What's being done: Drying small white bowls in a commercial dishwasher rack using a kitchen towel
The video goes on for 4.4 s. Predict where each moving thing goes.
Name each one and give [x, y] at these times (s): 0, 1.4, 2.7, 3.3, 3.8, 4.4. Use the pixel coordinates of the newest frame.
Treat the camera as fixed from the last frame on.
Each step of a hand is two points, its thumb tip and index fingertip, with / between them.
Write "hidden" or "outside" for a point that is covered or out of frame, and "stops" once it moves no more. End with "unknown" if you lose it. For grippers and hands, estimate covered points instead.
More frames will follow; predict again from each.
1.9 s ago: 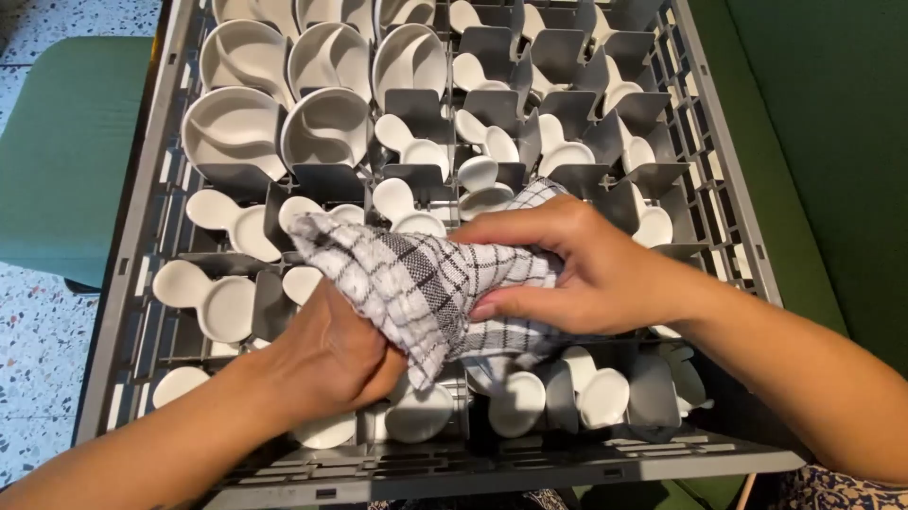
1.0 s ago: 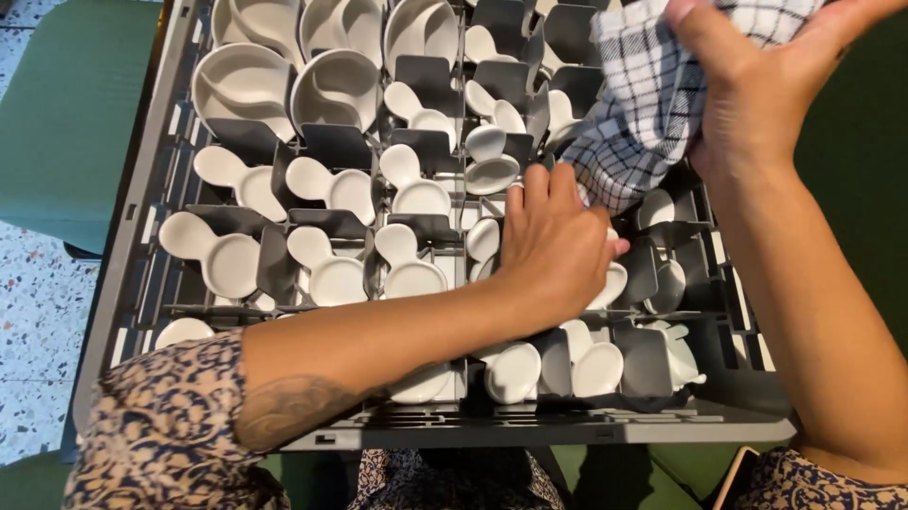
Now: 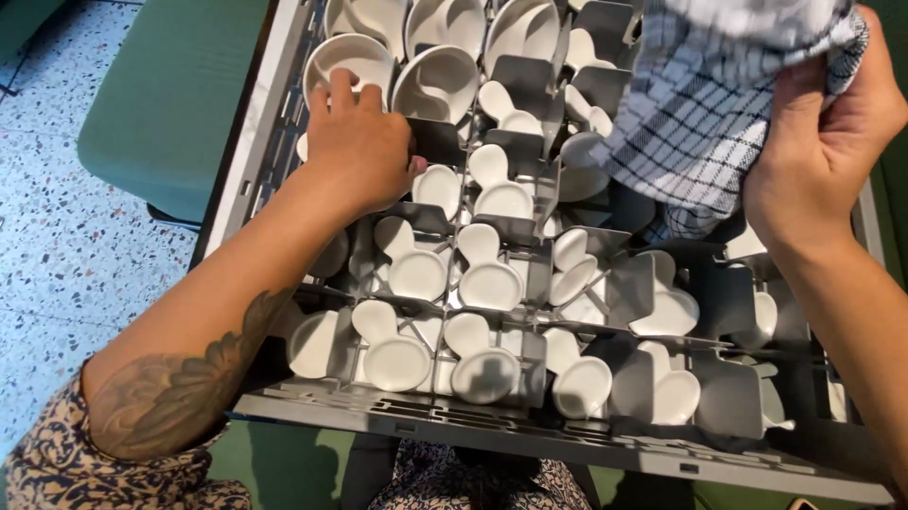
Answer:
white checked kitchen towel: [709, 113] [723, 123] [650, 146] [554, 190] [624, 267] [747, 143]
small white handled bowl: [433, 188] [426, 110] hidden [434, 141] stops
small white handled bowl: [487, 271] [487, 271] [528, 212] [542, 220] [558, 229] [507, 263]
left hand: [429, 160]/[390, 141] [419, 58]/[380, 86] [497, 187]/[493, 185] [475, 186]/[479, 200] [543, 210]/[532, 210] [512, 241]/[480, 231]
right hand: [810, 45]/[783, 41] [783, 106]/[768, 58] [652, 188]/[669, 121] [557, 245]/[536, 231] [578, 252]/[564, 202] [844, 49]/[820, 138]

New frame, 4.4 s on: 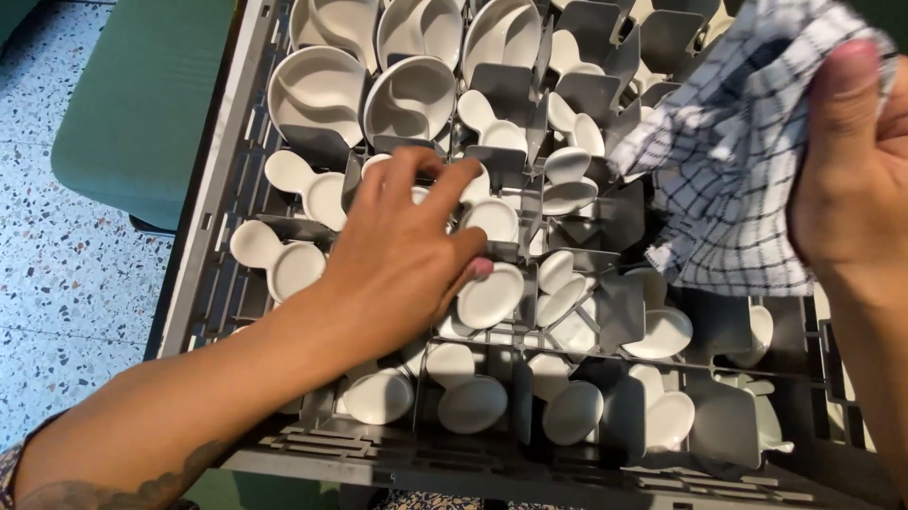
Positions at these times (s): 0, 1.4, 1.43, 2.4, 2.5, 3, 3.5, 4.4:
white checked kitchen towel: [738, 156] [668, 186] [669, 186] [574, 205] [540, 232] [607, 242] [658, 219] [680, 215]
small white handled bowl: hidden [388, 260] [388, 247] hidden hidden [500, 246] [403, 290] [414, 284]
left hand: [493, 262]/[460, 252] [313, 232]/[349, 227] [313, 228]/[334, 223] [477, 230]/[482, 194] [490, 243]/[480, 214] [448, 258]/[478, 231] [319, 275]/[369, 276] [338, 283]/[370, 306]
right hand: [842, 58]/[815, 151] [716, 149]/[724, 187] [719, 148]/[726, 187] [506, 287]/[474, 284] [552, 291]/[514, 234] [555, 261]/[610, 233] [607, 212]/[653, 185] [635, 210]/[667, 163]

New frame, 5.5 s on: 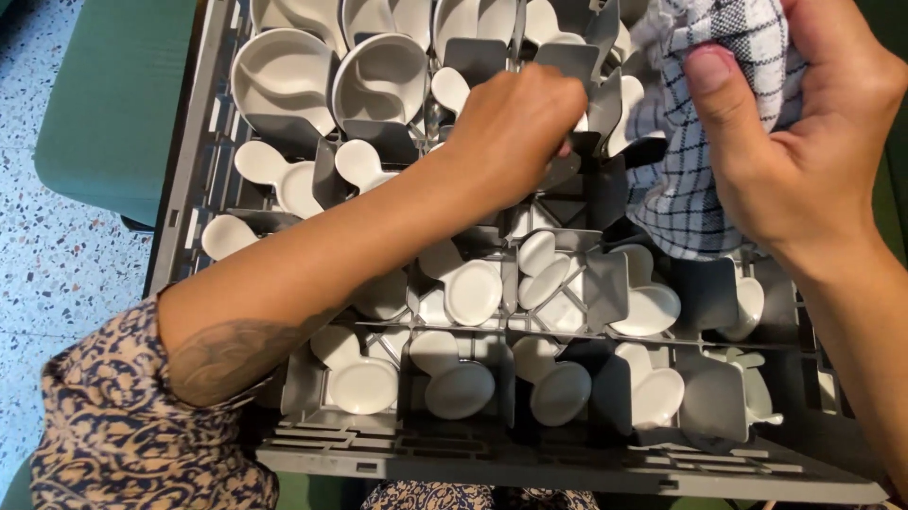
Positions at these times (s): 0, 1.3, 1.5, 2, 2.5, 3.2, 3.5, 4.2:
white checked kitchen towel: [702, 127] [723, 139] [704, 142] [730, 133] [740, 142] [600, 182] [791, 148] [697, 157]
small white handled bowl: [563, 153] [573, 200] [572, 195] [576, 201] [566, 197] stops
small white handled bowl: [542, 271] [542, 271] [542, 271] [542, 271] [566, 265] [600, 230] [620, 209] [570, 301]
left hand: [523, 140]/[533, 141] [575, 162]/[575, 164] [544, 169]/[562, 164] [516, 220]/[550, 206] [580, 217]/[513, 230] [545, 117]/[543, 171] [578, 126]/[536, 181] [569, 267]/[544, 270]
right hand: [706, 46]/[731, 9] [894, 24]/[847, 61] [772, 81]/[774, 132] [867, 54]/[835, 106] [862, 64]/[864, 139] [616, 152]/[615, 148] [728, 148]/[735, 153] [642, 169]/[706, 128]

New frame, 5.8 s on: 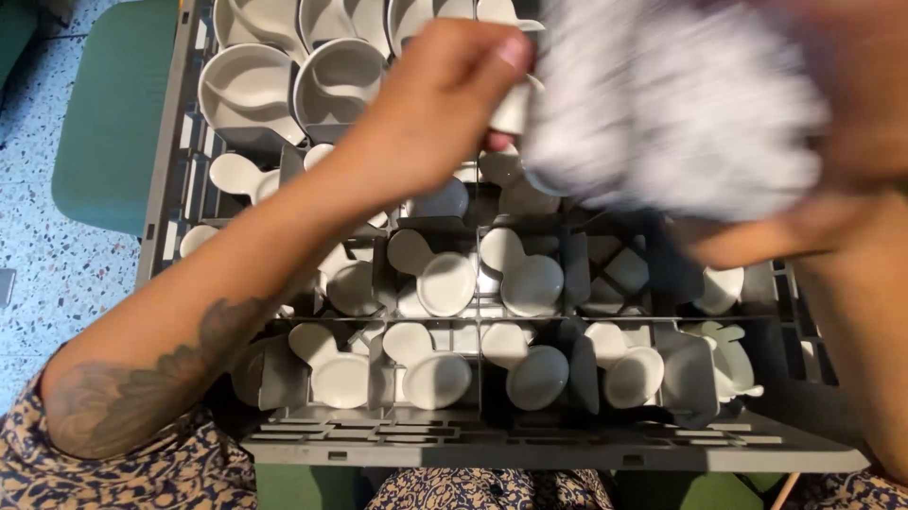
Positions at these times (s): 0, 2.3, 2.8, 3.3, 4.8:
white checked kitchen towel: [667, 113] hidden hidden [580, 113] [465, 313]
small white handled bowl: [516, 108] hidden [582, 285] stops
left hand: [530, 69]/[543, 100] [646, 236]/[643, 267] [415, 201]/[406, 260] [592, 355]/[581, 355] [342, 253]/[390, 183]

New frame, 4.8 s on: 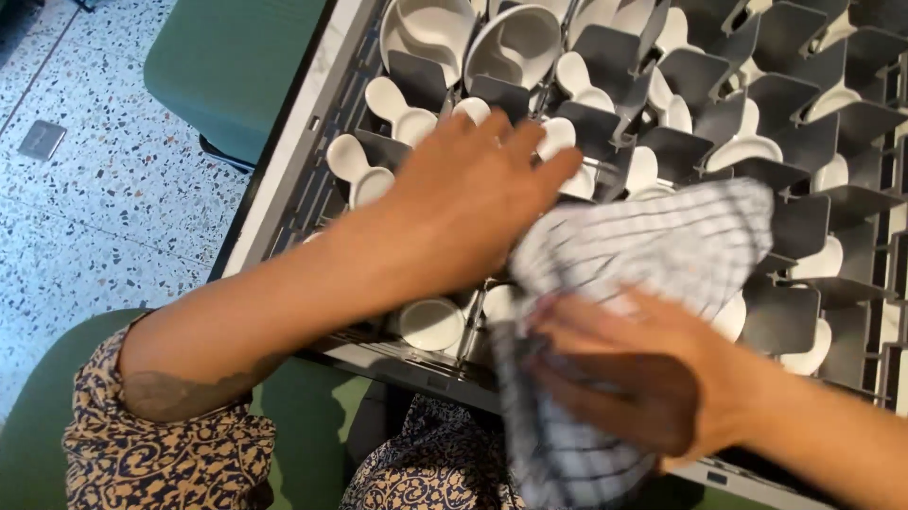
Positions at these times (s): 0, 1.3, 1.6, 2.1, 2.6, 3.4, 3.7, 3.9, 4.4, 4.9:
white checked kitchen towel: [624, 297] [668, 261] [660, 188] [649, 124] [568, 205] [723, 229] [727, 217] [729, 212] [732, 201] [697, 196]
small white handled bowl: [360, 173] [371, 199] [371, 189] [351, 140] [374, 128] [414, 107] [350, 202] [375, 214] [377, 187] [377, 187]
small white handled bowl: [400, 112] [400, 112] [400, 112] [400, 112] [400, 112] [400, 112] [400, 112] [400, 112] [400, 112] [408, 150]
left hand: [488, 209]/[562, 158] [360, 174]/[325, 152] [318, 154]/[316, 158] [326, 164]/[312, 150] [502, 169]/[528, 149] [379, 109]/[387, 85] [292, 200]/[329, 193] [367, 179]/[348, 167] [367, 95]/[357, 44] [374, 111]/[390, 111]
right hand: [598, 440]/[546, 381] [640, 308]/[637, 284] [625, 252]/[627, 143] [637, 124]/[679, 74] [513, 271]/[498, 259] [748, 152]/[726, 174] unknown

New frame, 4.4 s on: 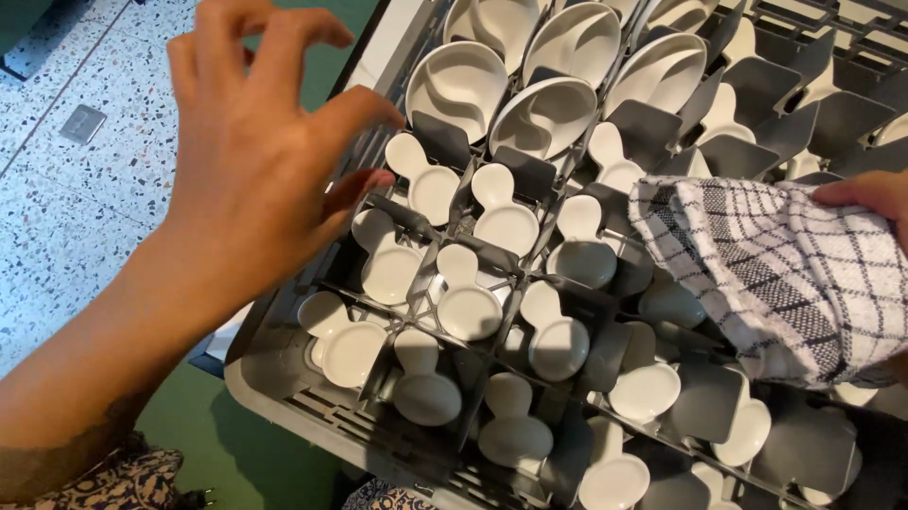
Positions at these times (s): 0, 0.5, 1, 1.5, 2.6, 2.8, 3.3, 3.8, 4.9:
white checked kitchen towel: [773, 269] [739, 279] [751, 272] [692, 298] [685, 346] [726, 279] [846, 150] [846, 154] [627, 299]
small white handled bowl: [502, 214] [502, 214] [502, 214] [502, 214] [502, 214] [502, 214] [502, 214] [502, 214] [608, 171]
small white handled bowl: [424, 180] [432, 196] [438, 148] [482, 167] [640, 232] [627, 191] [436, 199] [440, 197] [434, 162]
left hand: [392, 160]/[386, 115] [401, 156]/[417, 154] [379, 135]/[418, 112] [637, 306]/[674, 235] [638, 367]/[708, 129] [639, 194]/[676, 75] [406, 186]/[444, 162] [387, 145]/[411, 151] [637, 140]/[656, 148]
right hand: [810, 195]/[830, 239] [770, 297]/[771, 208] [776, 241]/[791, 188] [616, 439]/[569, 389] [673, 323]/[679, 220] [699, 286]/[733, 201] [864, 150]/outside [827, 160]/[871, 106] [619, 296]/[652, 210]

